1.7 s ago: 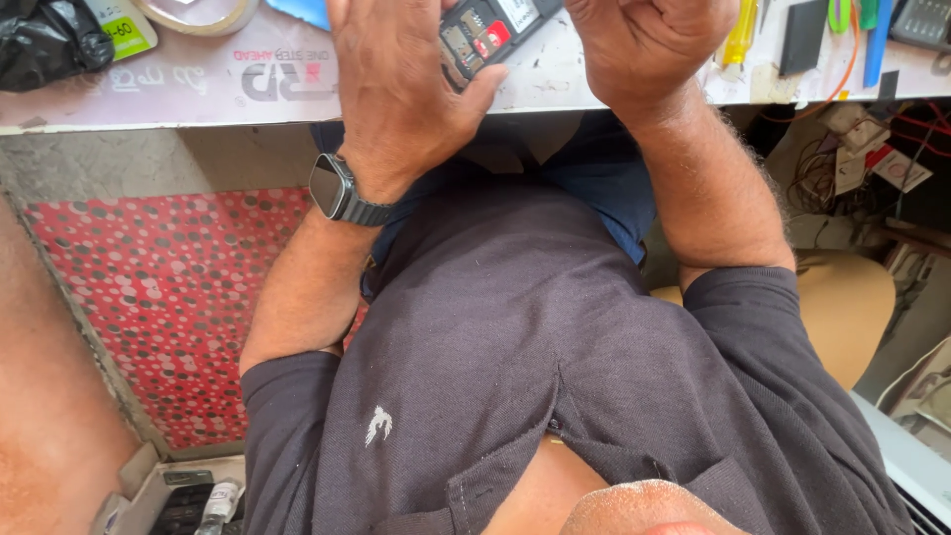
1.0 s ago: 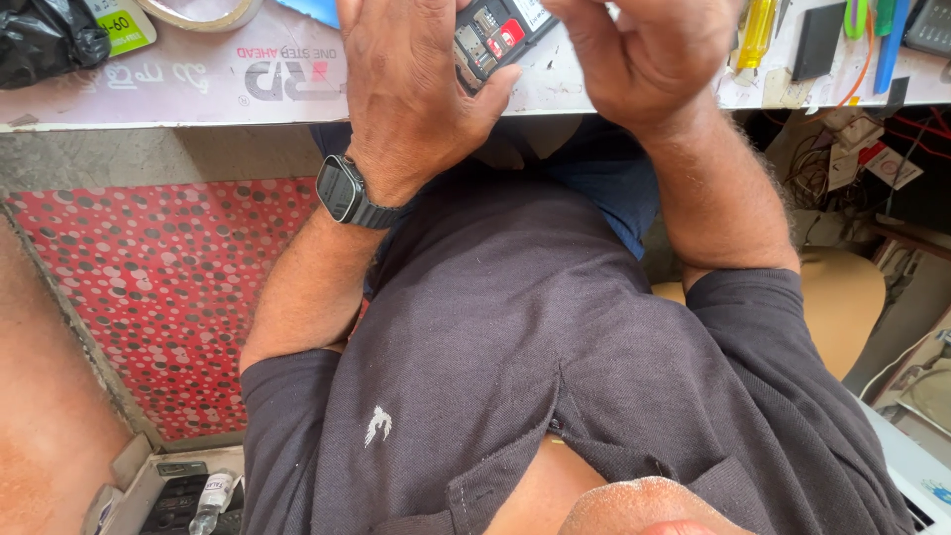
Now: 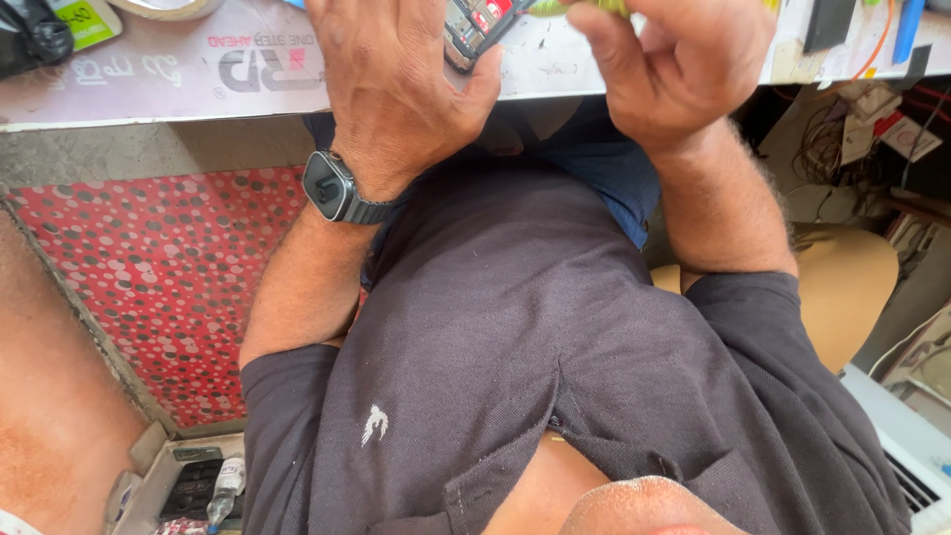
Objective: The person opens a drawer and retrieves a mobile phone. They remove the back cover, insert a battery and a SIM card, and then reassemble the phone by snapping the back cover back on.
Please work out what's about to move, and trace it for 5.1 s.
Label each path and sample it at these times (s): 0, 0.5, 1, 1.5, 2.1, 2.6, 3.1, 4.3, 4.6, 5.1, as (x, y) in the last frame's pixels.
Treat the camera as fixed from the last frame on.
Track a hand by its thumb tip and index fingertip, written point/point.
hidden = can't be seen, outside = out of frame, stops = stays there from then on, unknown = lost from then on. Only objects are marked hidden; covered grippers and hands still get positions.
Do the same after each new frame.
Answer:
black mobile phone with open back: (484, 18) outside (500, 14) outside outside outside outside (495, 2) (481, 8) (475, 11)
lime green precision screwdriver: (580, 6) (511, 33) (595, 3) outside outside outside hidden hidden outside hidden
left hand: (477, 52)/outside (486, 55)/outside (471, 60)/outside (483, 62)/outside (499, 83)/outside (505, 66)/outside (506, 61)/outside (506, 47)/outside stops
right hand: (572, 20)/(632, 4) (509, 20)/(523, 6) unknown

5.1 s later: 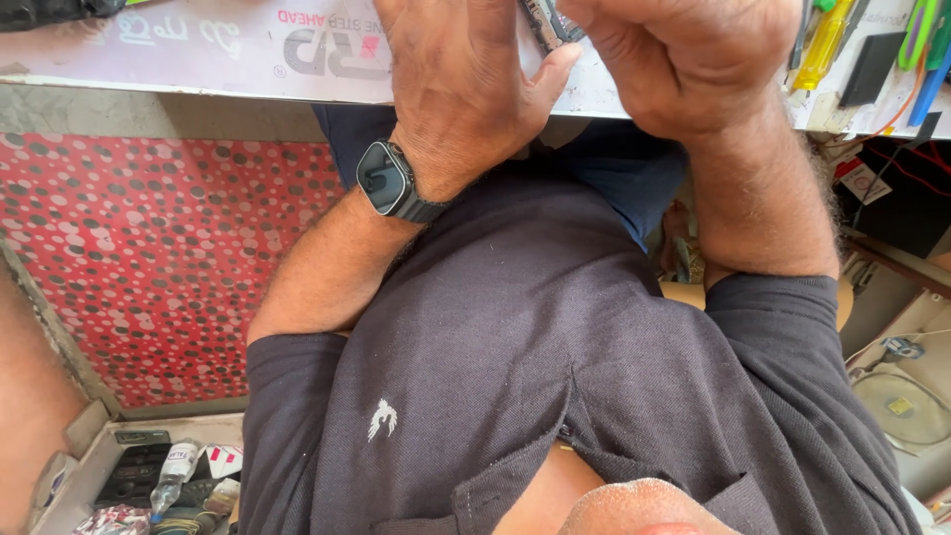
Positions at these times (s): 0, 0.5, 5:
black mobile phone with open back: (547, 21) (568, 6) (623, 8)
left hand: (561, 52)/outside (556, 51)/outside outside

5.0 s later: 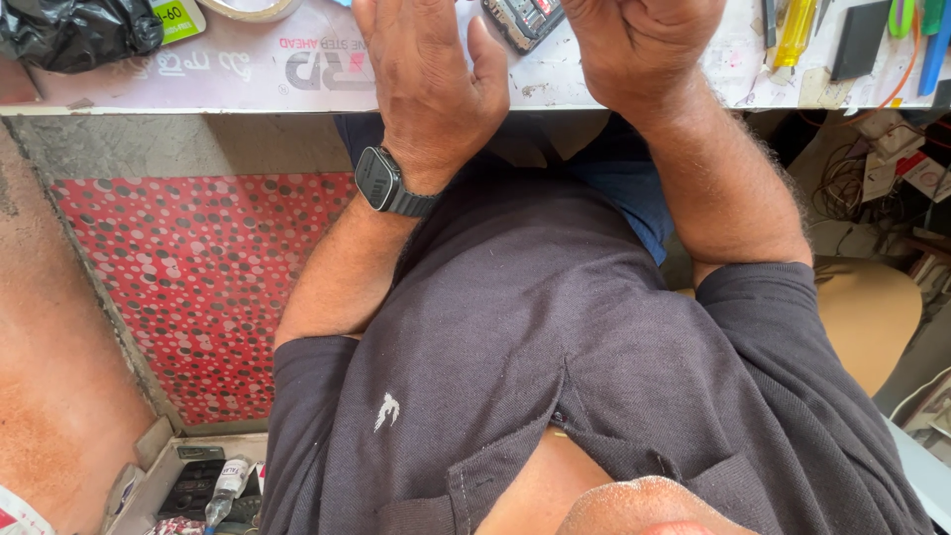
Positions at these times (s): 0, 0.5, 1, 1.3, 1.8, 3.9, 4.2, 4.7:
black mobile phone with open back: (526, 15) (526, 15) (526, 15) (526, 15) (526, 15) (511, 46) (511, 49) hidden
lime green precision screwdriver: hidden hidden hidden outside outside hidden (552, 46) (584, 53)
left hand: (470, 21)/outside (463, 24)/outside (488, 8)/outside outside outside (504, 65)/(490, 49) (502, 67)/(498, 46) (503, 54)/(505, 45)

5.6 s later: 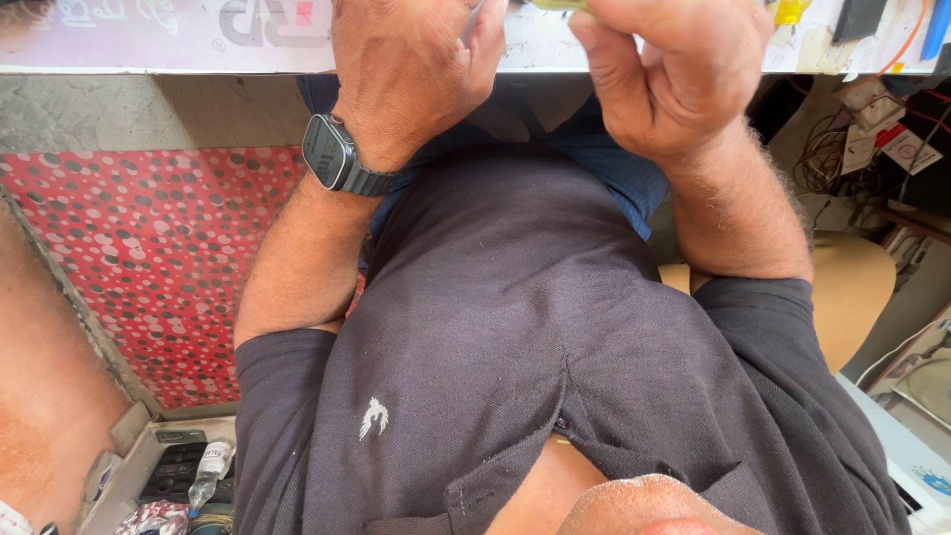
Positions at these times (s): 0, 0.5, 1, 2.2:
lime green precision screwdriver: (562, 4) (546, 2) outside hidden
right hand: (577, 27)/(601, 8) (572, 7)/outside (571, 7)/outside (542, 6)/outside

